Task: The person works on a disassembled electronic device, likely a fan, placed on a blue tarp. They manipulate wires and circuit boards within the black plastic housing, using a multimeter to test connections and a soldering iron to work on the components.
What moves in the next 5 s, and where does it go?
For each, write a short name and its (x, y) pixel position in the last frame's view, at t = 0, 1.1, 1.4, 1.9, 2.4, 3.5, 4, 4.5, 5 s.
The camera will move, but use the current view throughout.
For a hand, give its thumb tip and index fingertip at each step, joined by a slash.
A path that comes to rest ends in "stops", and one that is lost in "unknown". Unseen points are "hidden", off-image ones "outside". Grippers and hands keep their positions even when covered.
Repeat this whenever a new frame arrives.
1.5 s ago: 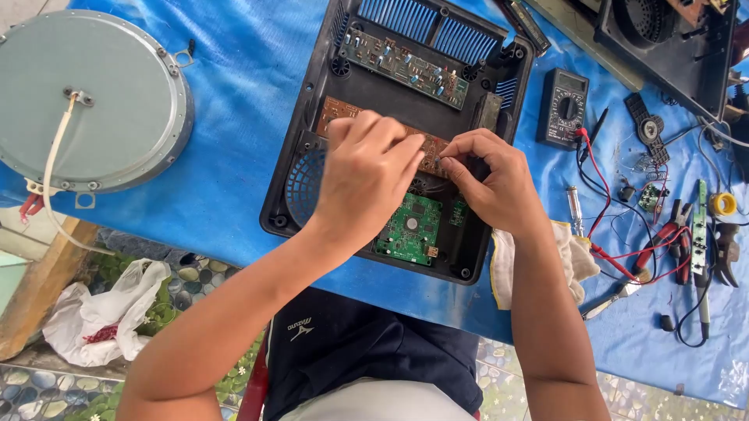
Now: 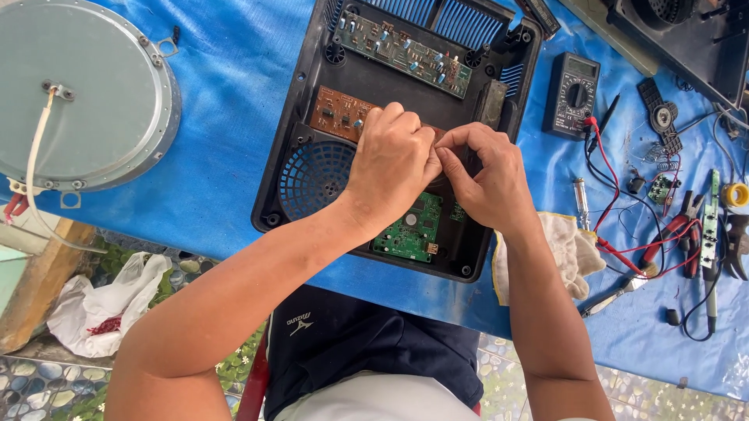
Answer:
left hand: (431, 146)/(422, 152) (425, 148)/(433, 147) (404, 127)/(404, 140) (429, 143)/(434, 143) (430, 149)/(437, 147) (377, 137)/(392, 118) (371, 140)/(390, 113) stops
right hand: (439, 148)/(438, 150) (440, 147)/(439, 151) (448, 146)/(444, 153) (444, 146)/(441, 151) (442, 148)/(441, 152) (462, 155)/(463, 156) (455, 154)/(454, 152) stops

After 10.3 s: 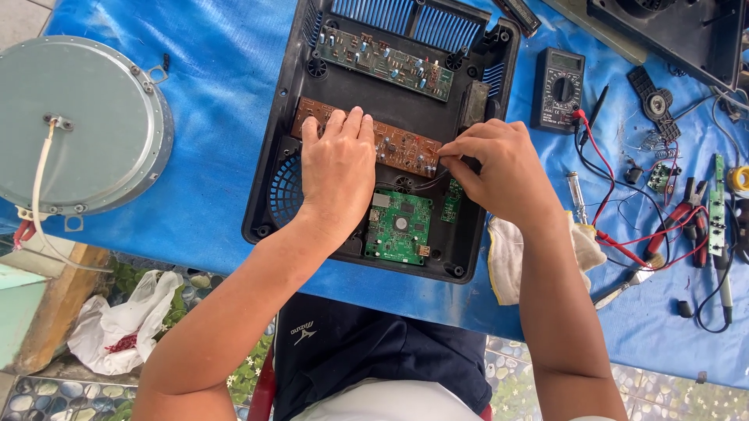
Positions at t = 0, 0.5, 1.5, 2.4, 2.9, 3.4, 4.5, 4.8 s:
left hand: (357, 149)/(368, 118) (357, 149)/(368, 117) (423, 159)/(423, 160) (424, 157)/(426, 155) (417, 157)/(423, 158) (377, 111)/(386, 103) (365, 133)/(365, 123) (368, 134)/(366, 128)
right hand: (444, 159)/(439, 152) (446, 156)/(450, 158) (433, 159)/(436, 158) (442, 157)/(438, 154) (436, 160)/(436, 158) (442, 151)/(439, 151) (424, 155)/(425, 155) (425, 153)/(422, 151)

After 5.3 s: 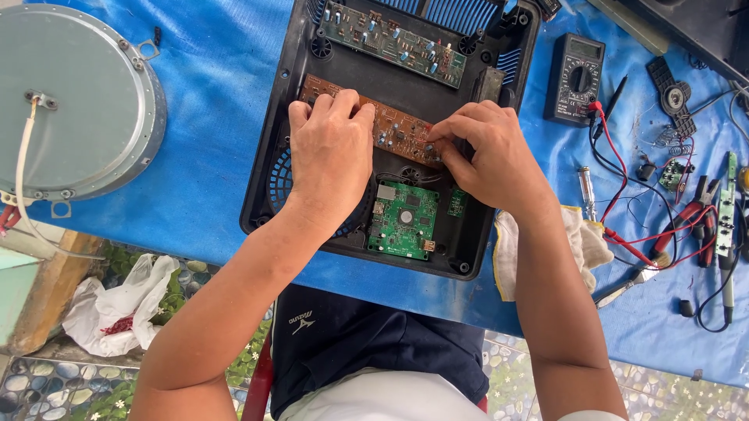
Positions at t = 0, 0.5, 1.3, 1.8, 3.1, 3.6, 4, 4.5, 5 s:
right hand: (438, 143)/(429, 140) (457, 148)/(448, 143) (450, 150)/(450, 144) (444, 149)/(444, 145) stops

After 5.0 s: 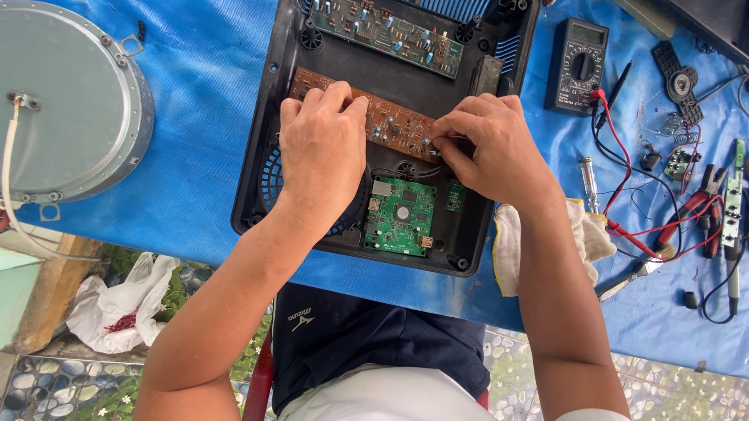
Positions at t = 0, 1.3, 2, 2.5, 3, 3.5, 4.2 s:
thin dark wires: (432, 172) (431, 171) (438, 168) (450, 158) (448, 158) (440, 166) (441, 165)
left hand: (365, 114)/(365, 109) (365, 115)/(363, 106) (409, 121)/(416, 101) (445, 138)/(445, 136) (439, 134)/(448, 139) (411, 117)/(411, 84) (392, 89)/(379, 102)
right hand: (435, 143)/(433, 139) (437, 142)/(433, 137) (448, 137)/(444, 132) (449, 137)/(450, 135) (449, 135)/(449, 136) (447, 134)/(447, 133) (456, 130)/(457, 136)

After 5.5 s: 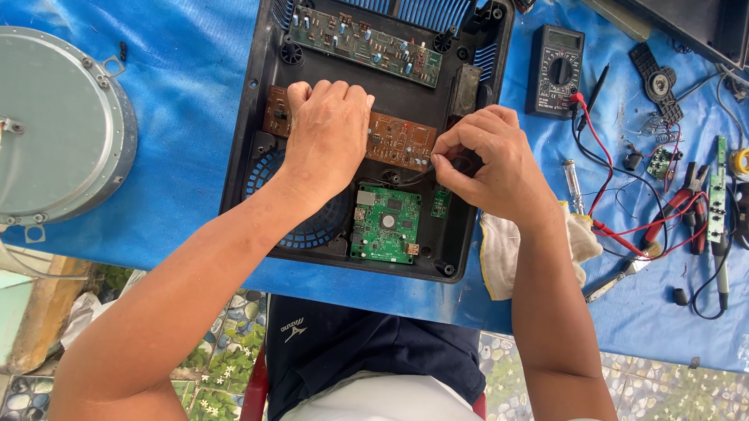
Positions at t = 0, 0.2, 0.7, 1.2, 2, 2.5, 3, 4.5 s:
left hand: (367, 98)/(357, 120) (367, 98)/(357, 120) (373, 105)/(362, 120) (374, 106)/(364, 116) (376, 108)/(364, 116) (377, 107)/(366, 113) (378, 106)/(365, 113) (376, 113)/(364, 111)

